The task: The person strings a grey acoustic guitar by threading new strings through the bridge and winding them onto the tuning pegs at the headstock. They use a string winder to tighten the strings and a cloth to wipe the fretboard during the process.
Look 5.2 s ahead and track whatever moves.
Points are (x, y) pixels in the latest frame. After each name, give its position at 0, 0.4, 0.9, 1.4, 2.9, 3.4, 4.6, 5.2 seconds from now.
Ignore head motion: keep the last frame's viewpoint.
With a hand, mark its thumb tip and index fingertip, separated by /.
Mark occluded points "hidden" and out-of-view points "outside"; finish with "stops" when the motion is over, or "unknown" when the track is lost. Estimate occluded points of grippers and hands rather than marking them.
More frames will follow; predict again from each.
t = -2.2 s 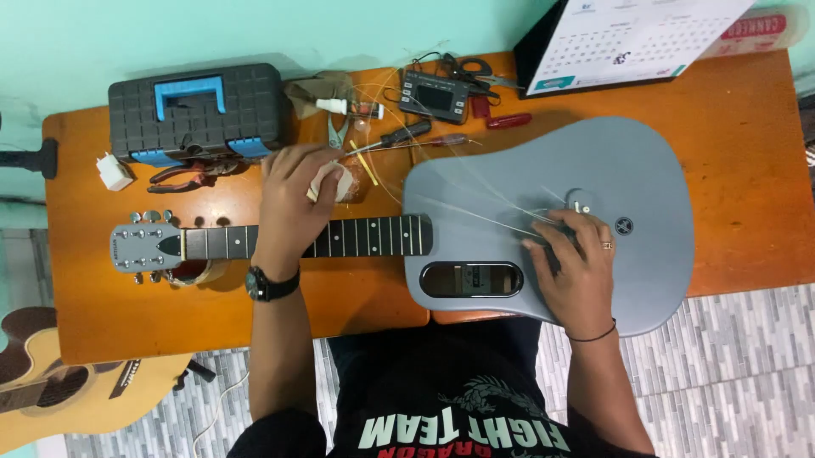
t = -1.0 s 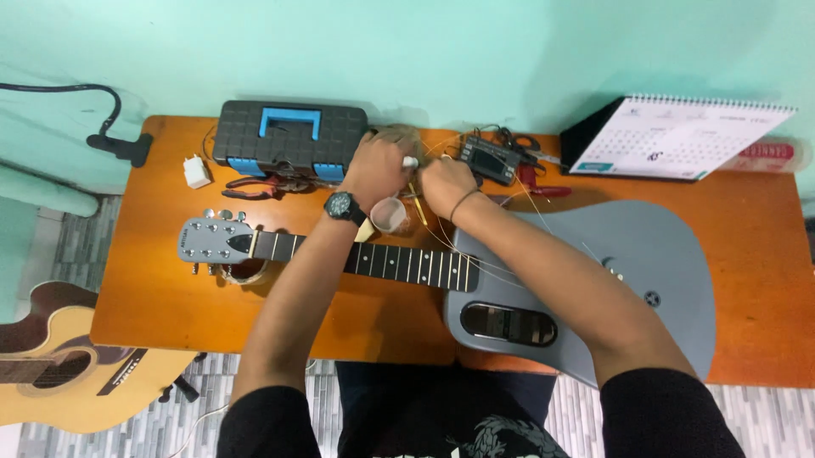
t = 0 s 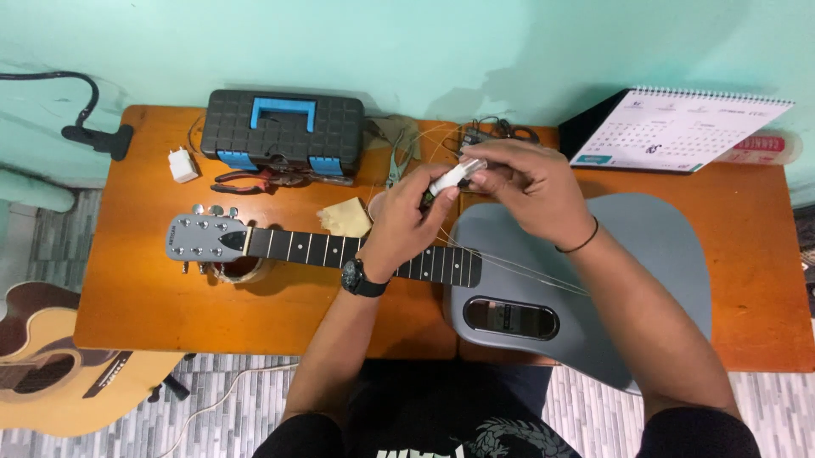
small spray bottle with white cap: (448, 182) (483, 217) (438, 216) (285, 191) (300, 179) stops
red string winder: (544, 182) (544, 182) (544, 182) (544, 182) (544, 182) (530, 176) (559, 170) (544, 168)
left hand: (454, 192)/(453, 172) (466, 216)/(465, 205) (395, 212)/(417, 209) (333, 252)/(331, 245) (425, 241)/(420, 243) (436, 243)/(436, 243) stops
right hand: (478, 174)/(468, 150) (486, 209)/(475, 197) (426, 219)/(419, 202) (296, 184)/(289, 180) (614, 199)/(615, 198) (540, 180)/(554, 182) (559, 169)/(546, 163) (557, 171)/(541, 153)

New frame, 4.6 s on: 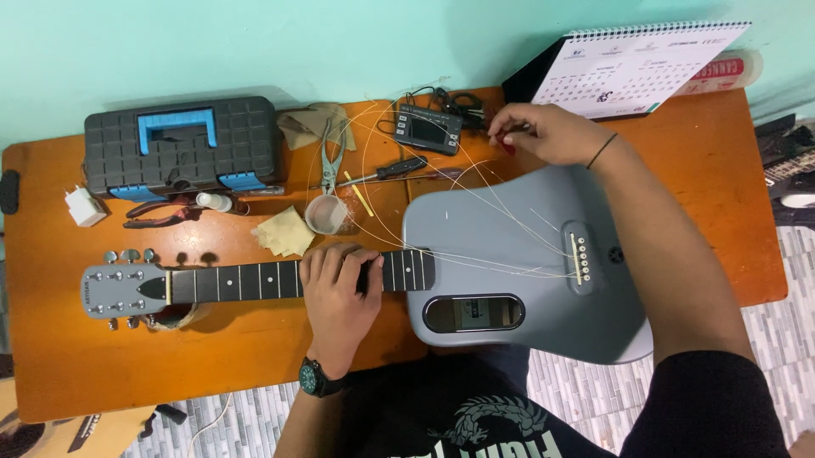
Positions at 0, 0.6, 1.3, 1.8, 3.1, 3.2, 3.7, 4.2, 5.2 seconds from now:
black-handled screwdriver: (390, 170) (390, 170) (390, 170) (390, 170) (555, 133) (604, 147) (581, 326) (628, 328) (616, 306)
red string winder: (506, 141) (490, 142) (490, 150) hidden (508, 149) stops
left hand: (377, 255)/(375, 255) (376, 255)/(373, 254) (376, 255)/(374, 255) (376, 262)/(371, 263) (423, 256)/(419, 256) (461, 256)/(456, 254) (563, 292)/(569, 300) (619, 296)/(615, 282) (585, 274)/(593, 273)
right hand: (505, 141)/(490, 136) (503, 144)/(483, 125) (494, 146)/(491, 139) (439, 164)/(431, 152) (582, 144)/(602, 148) (631, 169)/(653, 183) (586, 348)/(597, 333) (617, 329)/(619, 313) (621, 316)/(615, 307)

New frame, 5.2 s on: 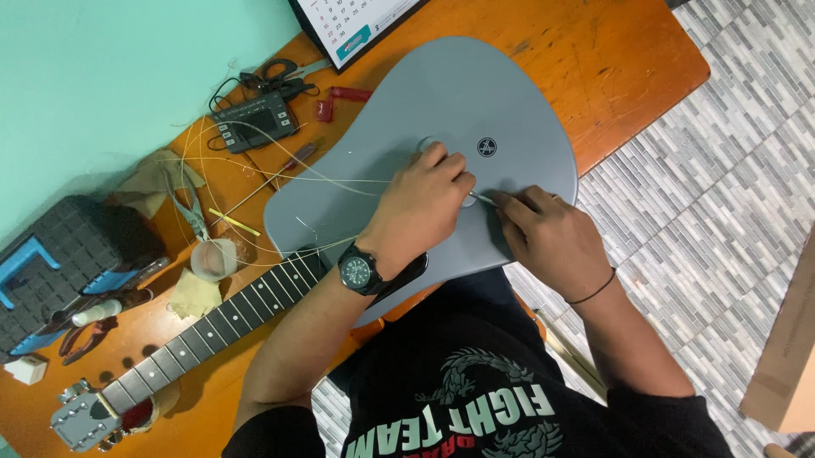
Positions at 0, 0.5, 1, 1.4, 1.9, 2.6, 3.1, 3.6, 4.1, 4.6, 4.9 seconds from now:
black-handled screwdriver: (497, 207) (506, 206) (511, 207) (511, 208) (484, 203) (485, 206) (329, 268) (153, 292) (198, 212) (253, 112) (346, 102)
white bridge pin: hidden hidden hidden hidden hidden (470, 190) (330, 245) (180, 278) (197, 268) (212, 260) (212, 260)
left hand: (456, 191)/(463, 186) (463, 183)/(466, 187) (459, 180)/(467, 182) (460, 205)/(465, 174) (450, 193)/(452, 188) (459, 182)/(458, 185) (314, 259)/(313, 246) (180, 351)/(168, 353) (183, 354)/(172, 357) (233, 304)/(227, 306) (287, 273)/(281, 274)
right hand: (508, 213)/(500, 207) (498, 212)/(492, 202) (498, 206)/(492, 203) (496, 201)/(500, 197) (475, 195)/(469, 184) (470, 192)/(473, 185) (316, 256)/(311, 251) (177, 283)/(191, 276) (163, 294)/(164, 261) (281, 103)/(276, 98) (358, 100)/(339, 92)

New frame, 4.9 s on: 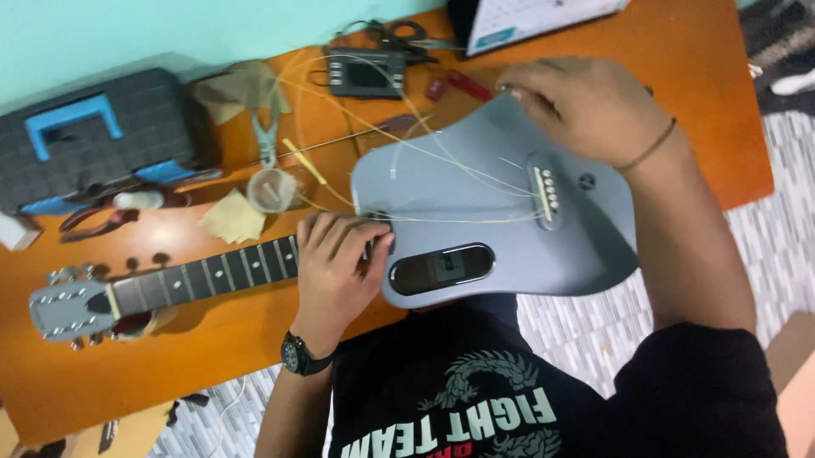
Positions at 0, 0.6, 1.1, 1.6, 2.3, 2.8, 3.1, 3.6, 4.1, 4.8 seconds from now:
black-handled screwdriver: (525, 93) (593, 221) (602, 227) (596, 227) (593, 225) (591, 227) (593, 224) (606, 237) (459, 233) (268, 182)
white bridge pin: hidden hidden hidden hidden hidden hidden (574, 208) (573, 214) (407, 218) (255, 188)
left hand: (387, 232)/(383, 232) (568, 189)/(570, 195) (556, 195)/(558, 207) (558, 202)/(563, 204) (550, 193)/(561, 200) (554, 187)/(560, 196) (554, 189)/(560, 197) (574, 205)/(582, 201) (396, 230)/(395, 217) (231, 209)/(236, 213)
right hand: (518, 95)/(501, 80) (597, 225)/(593, 224) (587, 222)/(581, 219) (590, 223)/(573, 220) (589, 220)/(573, 223) (590, 222)/(576, 227) (584, 217)/(588, 225) (569, 223)/(567, 218) (416, 214)/(412, 206) (270, 181)/(265, 182)

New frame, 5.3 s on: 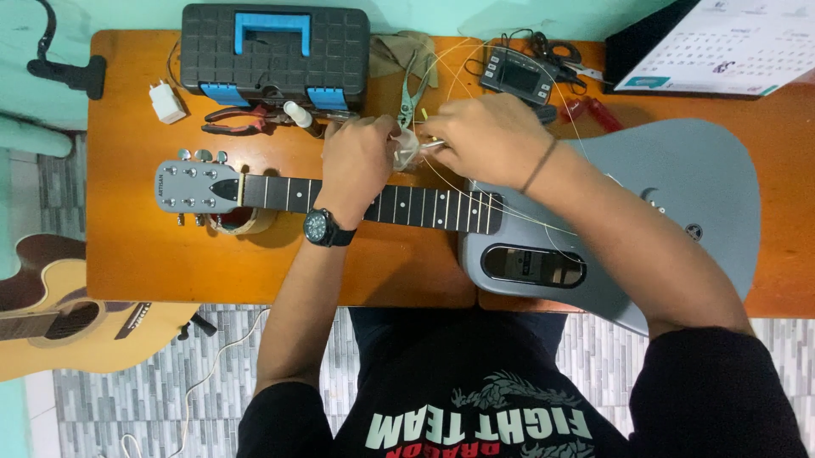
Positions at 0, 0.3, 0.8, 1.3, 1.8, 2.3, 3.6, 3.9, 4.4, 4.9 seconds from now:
black-handled screwdriver: (441, 144) (581, 173) (711, 271) (742, 288) (753, 283) (753, 289) (688, 260) (689, 261) (697, 260) (735, 260)
white bridge pin: (668, 229) (668, 229) (668, 229) (668, 229) (668, 229) (668, 229) hidden hidden (673, 233) (718, 226)
left hand: (393, 143)/(393, 133) (470, 155)/(467, 157) (693, 245)/(708, 234) (718, 317)/(704, 274) (711, 259)/(707, 251) (704, 294)/(707, 280) (664, 225)/(661, 236) (675, 224)/(667, 233) (680, 234)/(682, 224) (720, 226)/(711, 226)
right hand: (430, 150)/(434, 144) (581, 175)/(587, 176) (699, 262)/(702, 262) (721, 292)/(770, 268) (758, 284)/(756, 256) (795, 292)/(762, 276) (687, 266)/(689, 266) (693, 269)/(692, 269) (703, 265)/(702, 272) (729, 250)/(717, 248)

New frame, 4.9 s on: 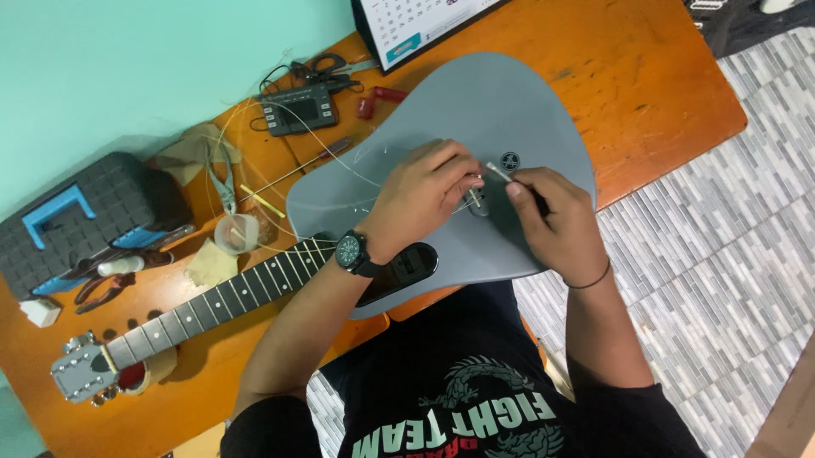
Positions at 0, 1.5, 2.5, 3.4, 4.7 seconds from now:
black-handled screwdriver: (522, 188) (302, 216) (509, 192) (510, 191) (488, 190)
white bridge pin: (492, 167) (248, 212) hidden hidden hidden
left hand: (478, 174)/(478, 175) (233, 252)/(230, 254) (468, 163)/(467, 176) (466, 171)/(465, 180) (457, 184)/(451, 182)
right hand: (511, 184)/(505, 185) (280, 216)/(282, 208) (513, 200)/(506, 190) (517, 194)/(509, 198) (465, 179)/(464, 179)

